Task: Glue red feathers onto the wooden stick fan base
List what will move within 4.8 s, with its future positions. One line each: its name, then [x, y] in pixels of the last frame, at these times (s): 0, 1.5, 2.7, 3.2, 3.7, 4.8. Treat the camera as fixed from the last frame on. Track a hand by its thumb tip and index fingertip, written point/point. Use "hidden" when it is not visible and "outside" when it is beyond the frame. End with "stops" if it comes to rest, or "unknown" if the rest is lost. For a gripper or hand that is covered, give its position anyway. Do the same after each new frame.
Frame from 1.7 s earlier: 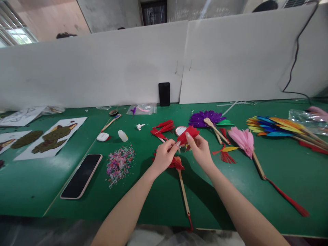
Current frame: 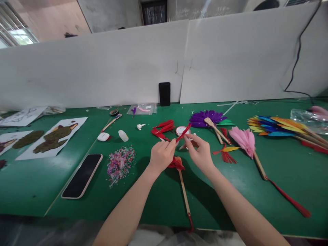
red feather: [183, 133] [167, 127] hidden hidden hidden hidden
left hand: [175, 144]/[176, 140] [159, 140]/[163, 144] unknown
right hand: [184, 138]/[181, 138] [194, 148]/[189, 146] unknown

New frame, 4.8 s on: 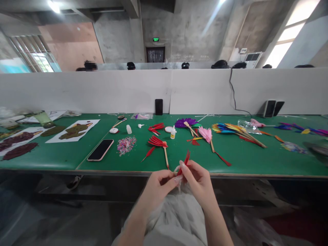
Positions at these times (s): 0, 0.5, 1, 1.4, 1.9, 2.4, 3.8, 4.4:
red feather: [185, 162] [188, 163] [187, 162] [188, 164] [209, 161] [191, 159] [198, 177] [197, 176]
red feather: hidden hidden [181, 158] [156, 156] [129, 156] [148, 148] stops
left hand: [181, 176]/[177, 189] [182, 172]/[176, 190] [180, 170]/[177, 189] [164, 167]/[169, 178] [137, 155]/[143, 167] [158, 157]/[166, 168] [181, 189]/[177, 208] [178, 183]/[175, 203]
right hand: [181, 165]/[180, 174] [185, 164]/[180, 168] [183, 167]/[182, 181] [186, 165]/[181, 172] [209, 158]/[201, 161] [192, 159]/[186, 159] [189, 184]/[188, 189] [187, 184]/[185, 183]

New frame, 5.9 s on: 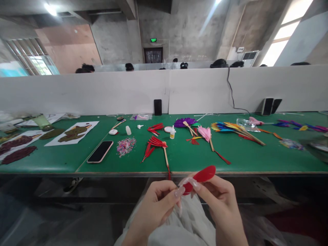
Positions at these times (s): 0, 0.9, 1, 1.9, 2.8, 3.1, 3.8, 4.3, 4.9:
red feather: [200, 178] [195, 172] [195, 172] [194, 171] stops
left hand: [181, 188]/[177, 208] [180, 182]/[177, 203] [181, 182]/[177, 203] [181, 183]/[178, 202] [181, 180]/[179, 199] [183, 181]/[181, 201] stops
right hand: [191, 182]/[188, 184] [191, 172]/[187, 183] [193, 170]/[188, 184] [189, 173]/[185, 178] [189, 169]/[186, 177] [192, 168]/[187, 178] [190, 170]/[188, 180] [193, 169]/[193, 184] [192, 170]/[190, 181]

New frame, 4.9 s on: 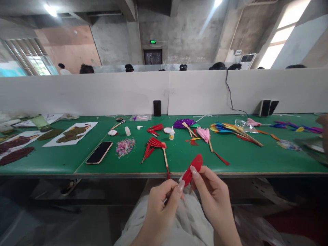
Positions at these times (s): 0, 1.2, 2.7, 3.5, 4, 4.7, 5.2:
red feather: [193, 169] [192, 169] [188, 163] [197, 173] [199, 177] [201, 179] [201, 180]
left hand: [181, 182]/[181, 203] [182, 182]/[183, 202] [180, 177]/[181, 193] [183, 184]/[183, 201] [180, 187]/[181, 206] stops
right hand: [191, 171]/[189, 181] [194, 170]/[191, 181] [238, 161]/[240, 165] [190, 178]/[186, 176] [190, 182]/[187, 181] [188, 189]/[186, 182] [188, 184]/[187, 180]

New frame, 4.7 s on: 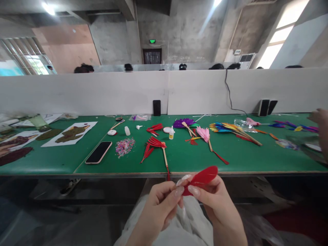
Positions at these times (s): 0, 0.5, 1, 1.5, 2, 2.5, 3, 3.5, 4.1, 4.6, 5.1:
red feather: [201, 178] [202, 179] [194, 173] [194, 170] [191, 169] [189, 167] [186, 163] [184, 160] [184, 159] [182, 161] [172, 157]
left hand: [180, 187]/[180, 205] [180, 186]/[180, 206] [181, 185]/[179, 205] [180, 188]/[181, 206] [178, 187]/[181, 201] [178, 187]/[184, 193] [179, 188]/[183, 168] [175, 189]/[180, 166] [175, 191]/[180, 167] [173, 185]/[178, 165] [164, 180]/[169, 163]
right hand: [189, 188]/[186, 181] [188, 184]/[187, 180] [190, 182]/[186, 180] [193, 181]/[189, 179] [195, 177]/[186, 175] [200, 178]/[199, 170] [198, 180]/[191, 170] [195, 176]/[183, 172] [196, 174]/[183, 172] [193, 172]/[182, 172] [195, 177]/[186, 176]

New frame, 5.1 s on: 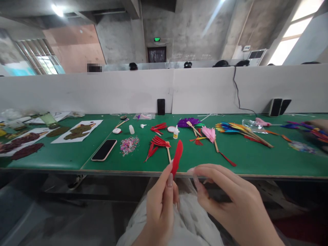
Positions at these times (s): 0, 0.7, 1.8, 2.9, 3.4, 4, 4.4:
red feather: [177, 158] [186, 163] [197, 171] [200, 173] stops
left hand: [170, 181]/[174, 164] [178, 181]/[181, 163] [184, 188]/[181, 164] [184, 190]/[185, 165] [183, 192]/[188, 169] [183, 191]/[181, 165] [185, 193]/[183, 166]
right hand: [203, 180]/[193, 177] [242, 172]/[243, 172] [198, 179]/[194, 182] [195, 176]/[193, 187] [198, 177]/[195, 190] [201, 182]/[193, 180] [195, 178]/[192, 183]

